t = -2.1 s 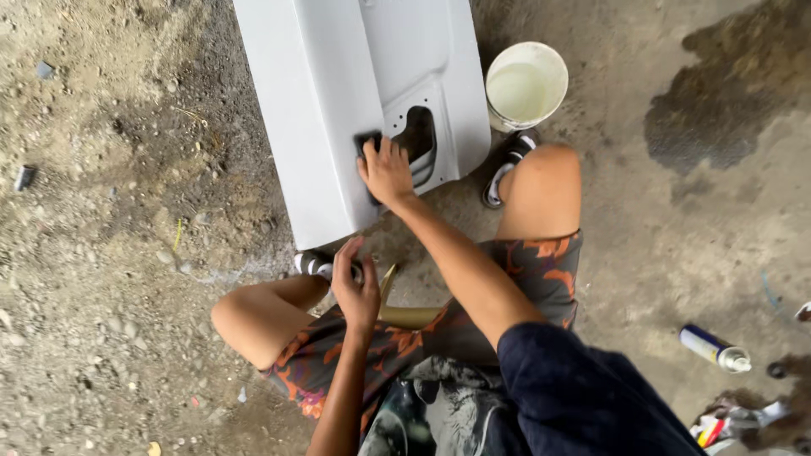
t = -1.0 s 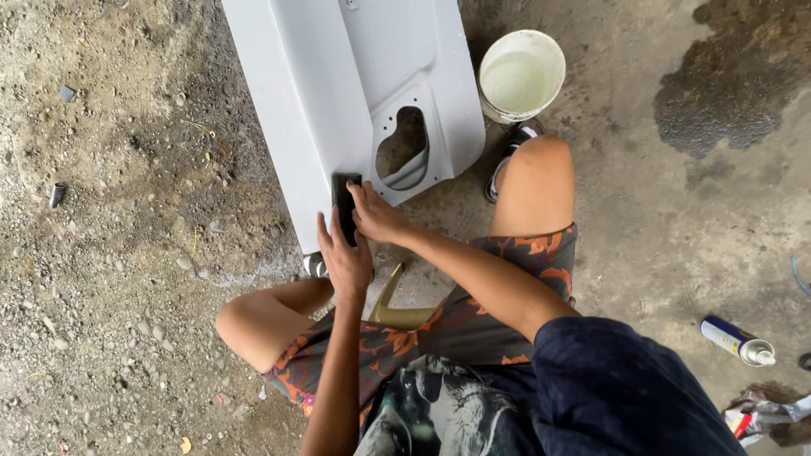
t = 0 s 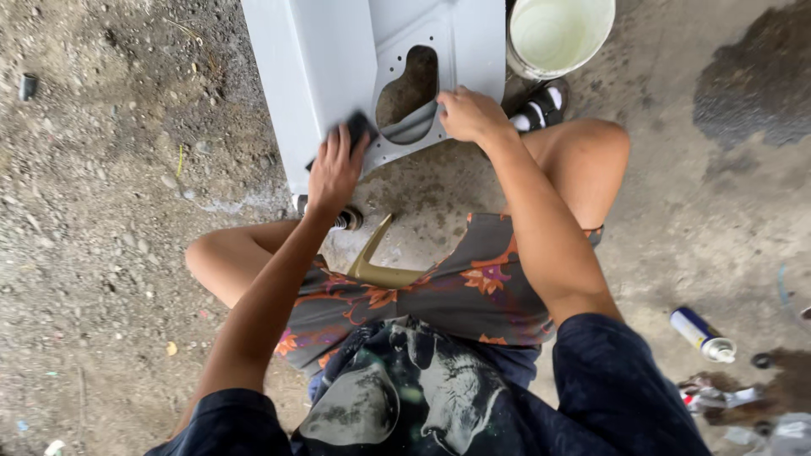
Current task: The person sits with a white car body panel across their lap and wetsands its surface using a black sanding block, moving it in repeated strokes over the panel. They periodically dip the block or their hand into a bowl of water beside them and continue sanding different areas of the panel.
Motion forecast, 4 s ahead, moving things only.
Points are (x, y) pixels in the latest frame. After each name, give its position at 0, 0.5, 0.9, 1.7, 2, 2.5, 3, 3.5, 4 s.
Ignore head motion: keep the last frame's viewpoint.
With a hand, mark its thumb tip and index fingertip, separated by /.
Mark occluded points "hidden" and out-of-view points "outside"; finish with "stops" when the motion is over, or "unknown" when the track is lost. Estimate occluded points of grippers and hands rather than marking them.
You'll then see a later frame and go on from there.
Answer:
black sanding block: (342, 142) (342, 165) (349, 176) (338, 143) (347, 181) (343, 157) (345, 169) (345, 168) (325, 102)
left hand: (355, 160)/(361, 134) (360, 155)/(361, 139) (355, 181)/(361, 172) (358, 161)/(361, 148) (351, 180)/(351, 170) (352, 155)/(347, 145) (346, 192)/(362, 180) (358, 172)/(366, 159) (335, 134)/(325, 110)
right hand: (440, 114)/(439, 104) (443, 126)/(443, 116) (405, 155)/(401, 146) (404, 143)/(400, 135) (405, 143)/(403, 133) (408, 145)/(406, 136) (404, 143)/(404, 135) (409, 154)/(409, 146) (410, 155)/(409, 147)

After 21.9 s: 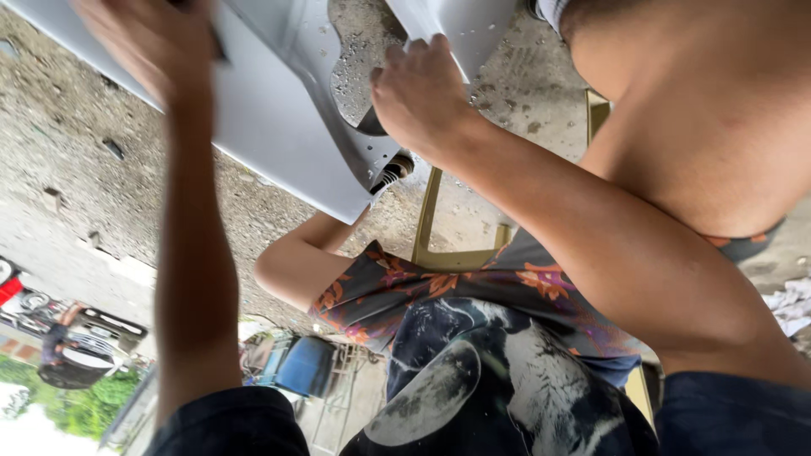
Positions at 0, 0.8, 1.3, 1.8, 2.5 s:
black sanding block: (203, 28) (353, 216) (354, 175) (337, 66) (322, 110)
left hand: (225, 17)/outside (327, 225)/(336, 185) (347, 203)/(313, 180) (274, 175)/(252, 153) (267, 157)/(254, 139)
right hand: (393, 101)/(402, 76) (378, 103)/(378, 93) (360, 133)/(347, 149) (330, 74)/(314, 15) (346, 120)/(303, 87)

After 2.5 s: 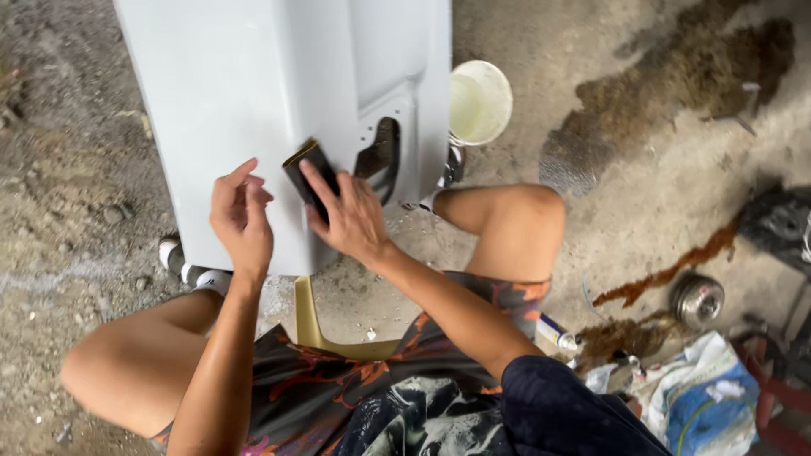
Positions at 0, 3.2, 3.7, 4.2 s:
black sanding block: (314, 181) hidden (331, 29) (328, 29)
left hand: (257, 184)/(257, 165) (222, 223)/(233, 207) (234, 213)/(246, 200) (232, 209)/(245, 195)

